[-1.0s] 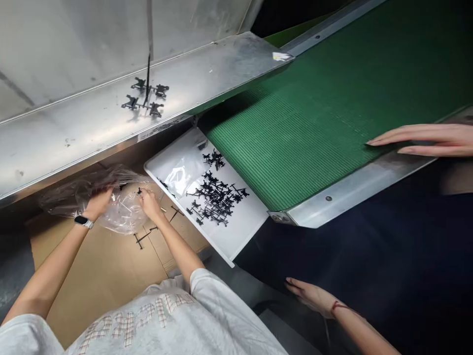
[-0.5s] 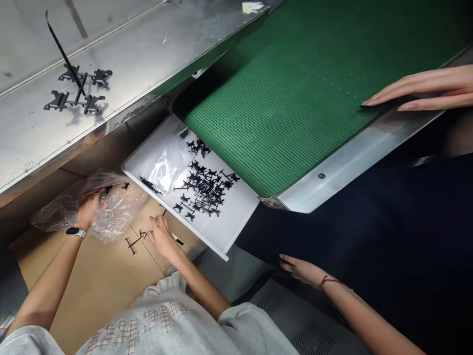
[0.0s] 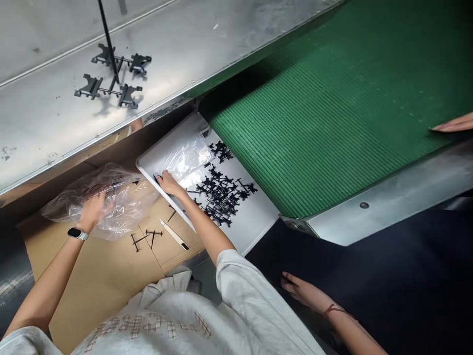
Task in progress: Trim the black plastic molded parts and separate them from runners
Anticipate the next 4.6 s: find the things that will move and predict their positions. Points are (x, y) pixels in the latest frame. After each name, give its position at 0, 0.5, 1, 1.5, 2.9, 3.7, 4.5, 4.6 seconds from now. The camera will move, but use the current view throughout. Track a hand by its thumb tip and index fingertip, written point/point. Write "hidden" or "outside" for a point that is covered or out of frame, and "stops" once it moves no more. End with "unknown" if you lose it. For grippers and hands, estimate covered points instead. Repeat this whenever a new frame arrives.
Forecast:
clear plastic bag: (103, 201) (103, 202) (103, 201) (91, 202) (103, 212) (83, 255) (119, 206) (119, 206)
handful of black molded parts: (160, 179) (157, 176) (161, 176) (113, 188) (117, 195) (91, 240) (122, 236) (122, 234)
left hand: (112, 200)/(106, 188) (112, 199)/(106, 186) (113, 199)/(106, 183) (111, 201)/(105, 180) (112, 218)/(100, 195) (60, 262)/(29, 247) (120, 214)/(105, 200) (118, 217)/(105, 201)
right hand: (156, 177)/(159, 178) (152, 176)/(155, 177) (158, 172)/(159, 175) (117, 189)/(115, 186) (154, 185)/(147, 174) (93, 221)/(88, 225) (118, 177)/(121, 203) (119, 176)/(123, 201)

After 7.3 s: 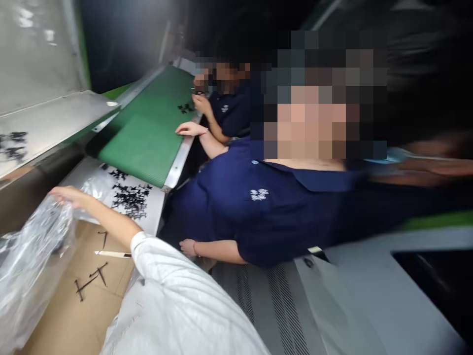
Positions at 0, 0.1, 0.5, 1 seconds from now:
clear plastic bag: hidden hidden (52, 268) (16, 266)

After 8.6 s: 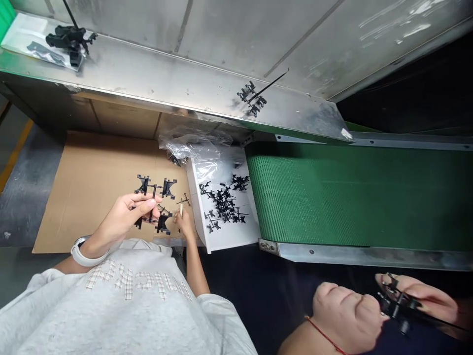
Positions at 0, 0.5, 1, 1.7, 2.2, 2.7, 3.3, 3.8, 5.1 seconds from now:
black runner with four molded parts: (154, 201) (144, 204) (144, 203) (159, 223) (151, 218) (148, 228) (150, 247) (149, 248) (146, 250)
cream-handled utility knife: (181, 212) (185, 224) (180, 228) (184, 197) (205, 216) (194, 214) (191, 239) (190, 238) (193, 244)
left hand: (161, 200)/(161, 204) (148, 198)/(152, 202) (136, 197)/(151, 201) (155, 230)/(158, 217) (160, 227)/(158, 217) (155, 226)/(155, 225) (158, 246)/(155, 247) (158, 248)/(156, 249) (157, 254)/(153, 251)
right hand: (174, 206)/(174, 210) (185, 222)/(176, 208) (170, 223)/(173, 220) (161, 196)/(168, 204) (188, 215)/(187, 200) (188, 215)/(184, 196) (182, 240)/(194, 213) (182, 242)/(176, 225) (182, 247)/(176, 230)

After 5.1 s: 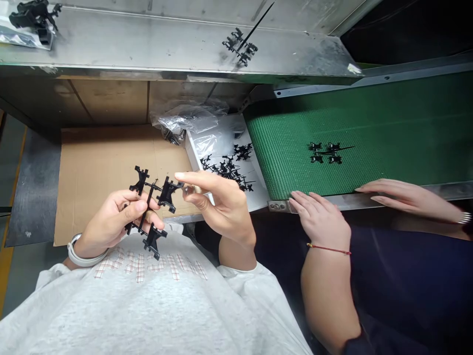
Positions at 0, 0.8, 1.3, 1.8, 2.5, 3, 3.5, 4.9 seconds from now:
black runner with four molded parts: (149, 205) (146, 205) (146, 206) (145, 207) (145, 207) (143, 196) (141, 187) (148, 196)
cream-handled utility knife: (192, 188) (191, 189) (190, 190) (190, 190) (200, 189) (183, 203) (175, 224) (178, 213)
left hand: (158, 202)/(156, 210) (150, 205)/(155, 210) (150, 206)/(154, 210) (152, 205)/(153, 212) (148, 202)/(152, 209) (142, 185)/(149, 192) (156, 196)/(152, 183) (163, 204)/(159, 195)
right hand: (183, 197)/(172, 176) (183, 199)/(173, 177) (183, 195)/(170, 182) (183, 200)/(171, 184) (197, 186)/(191, 183) (167, 219)/(172, 189) (163, 236)/(164, 213) (166, 222)/(169, 207)

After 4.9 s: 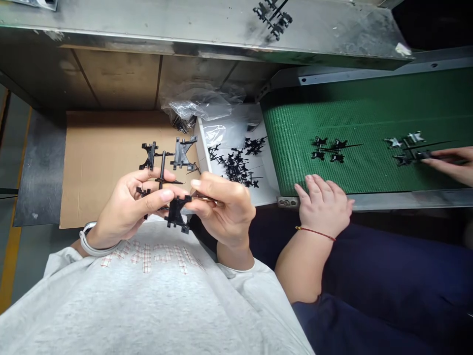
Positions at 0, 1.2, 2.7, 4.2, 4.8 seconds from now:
cream-handled utility knife: (198, 198) (198, 197) (200, 199) (199, 199) (204, 191)
right hand: (183, 207)/(189, 191) (184, 205)/(189, 196) (182, 208)/(189, 192) (183, 210)/(189, 195) (202, 200)/(196, 187)

